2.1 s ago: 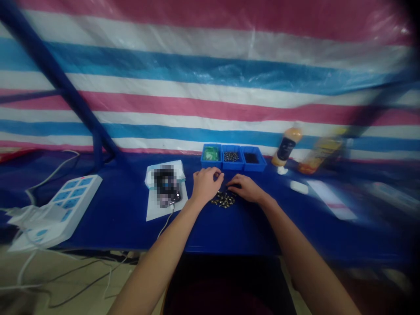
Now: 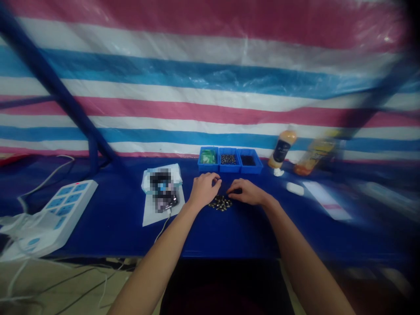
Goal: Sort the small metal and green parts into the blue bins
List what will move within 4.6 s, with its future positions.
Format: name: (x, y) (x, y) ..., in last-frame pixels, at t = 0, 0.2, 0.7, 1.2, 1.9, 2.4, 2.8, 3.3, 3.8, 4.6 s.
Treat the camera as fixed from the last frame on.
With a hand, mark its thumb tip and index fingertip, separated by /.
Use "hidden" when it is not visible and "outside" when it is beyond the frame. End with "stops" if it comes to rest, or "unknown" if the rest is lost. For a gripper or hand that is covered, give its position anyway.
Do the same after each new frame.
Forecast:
right hand: (231, 195)/(227, 195) (232, 195)/(228, 196) (233, 178)/(229, 179) (228, 175)/(228, 180) (234, 170)/(240, 182) (238, 166)/(244, 177) (235, 171)/(234, 172) (235, 169)/(238, 178) (248, 163)/(249, 168) (255, 163)/(252, 162)

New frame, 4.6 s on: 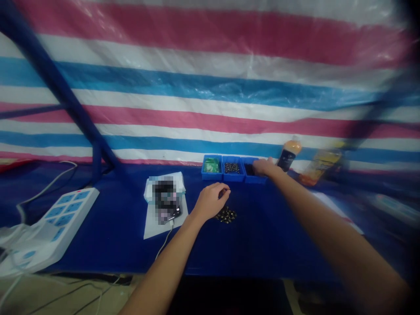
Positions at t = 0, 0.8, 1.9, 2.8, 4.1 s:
left hand: (229, 192)/(230, 192) (228, 192)/(229, 192) (229, 193)/(231, 192) (214, 190)/(218, 188) (223, 191)/(230, 188)

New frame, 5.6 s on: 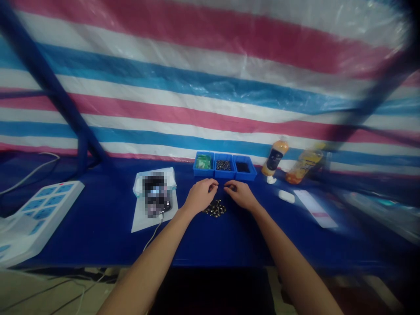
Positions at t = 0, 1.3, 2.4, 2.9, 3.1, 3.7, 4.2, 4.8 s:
right hand: (226, 189)/(224, 187) (218, 199)/(218, 200) (241, 191)/(237, 188) (230, 187)/(224, 184) (228, 186)/(225, 185) (223, 184)/(223, 185) (223, 184)/(223, 188) (242, 169)/(242, 173)

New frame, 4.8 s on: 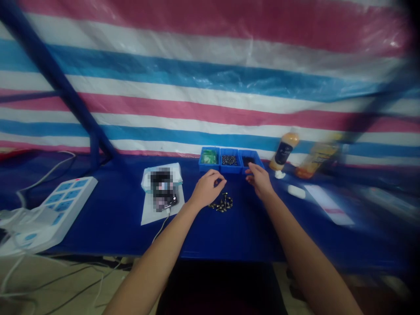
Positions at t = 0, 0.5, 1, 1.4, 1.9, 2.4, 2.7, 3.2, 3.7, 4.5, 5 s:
left hand: (225, 180)/(225, 182) (209, 170)/(213, 172) (213, 172)/(214, 174) (226, 170)/(227, 170) (232, 176)/(230, 174) (227, 172)/(228, 172) (226, 170)/(227, 171) (227, 171)/(228, 171) (227, 174)/(229, 174) (220, 166)/(221, 169) (220, 166)/(221, 169)
right hand: (249, 164)/(248, 167) (220, 191)/(217, 189) (223, 184)/(218, 182) (230, 173)/(229, 172) (234, 168)/(239, 178) (230, 169)/(232, 177) (229, 170)/(229, 173) (240, 169)/(241, 178) (250, 164)/(248, 168) (219, 199)/(218, 201) (235, 178)/(232, 174)

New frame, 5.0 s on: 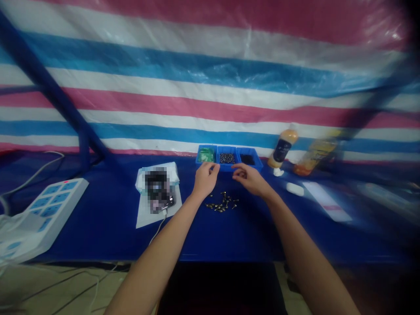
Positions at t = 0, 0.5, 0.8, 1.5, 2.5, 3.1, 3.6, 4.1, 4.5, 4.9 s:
left hand: (218, 165)/(220, 168) (221, 168)/(222, 170) (222, 169)/(223, 171) (221, 168)/(222, 171) (220, 168)/(222, 170) (220, 168)/(222, 170) (221, 170)/(223, 172) (223, 172)/(224, 173) stops
right hand: (233, 177)/(230, 173) (238, 168)/(242, 178) (249, 158)/(249, 163) (235, 213)/(231, 206) (237, 191)/(234, 192) (237, 183)/(234, 183) (237, 184)/(237, 184) (234, 179)/(238, 185) (234, 172)/(239, 181) (238, 166)/(238, 169)

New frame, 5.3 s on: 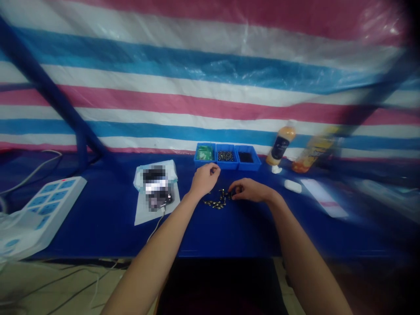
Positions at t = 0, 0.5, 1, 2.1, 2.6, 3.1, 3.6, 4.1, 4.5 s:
left hand: (219, 170)/(220, 171) (211, 163)/(212, 160) (196, 160)/(195, 158) (215, 170)/(216, 170) (213, 168)/(215, 168) (215, 168)/(217, 168) (219, 170)/(221, 169) (220, 172)/(222, 171) (224, 171)/(225, 173)
right hand: (233, 199)/(229, 194) (234, 184)/(231, 182) (233, 173)/(238, 179) (234, 173)/(232, 174) (227, 198)/(219, 197) (228, 196)/(220, 194) (225, 193)/(223, 194) (224, 197)/(219, 197) (227, 178)/(225, 177)

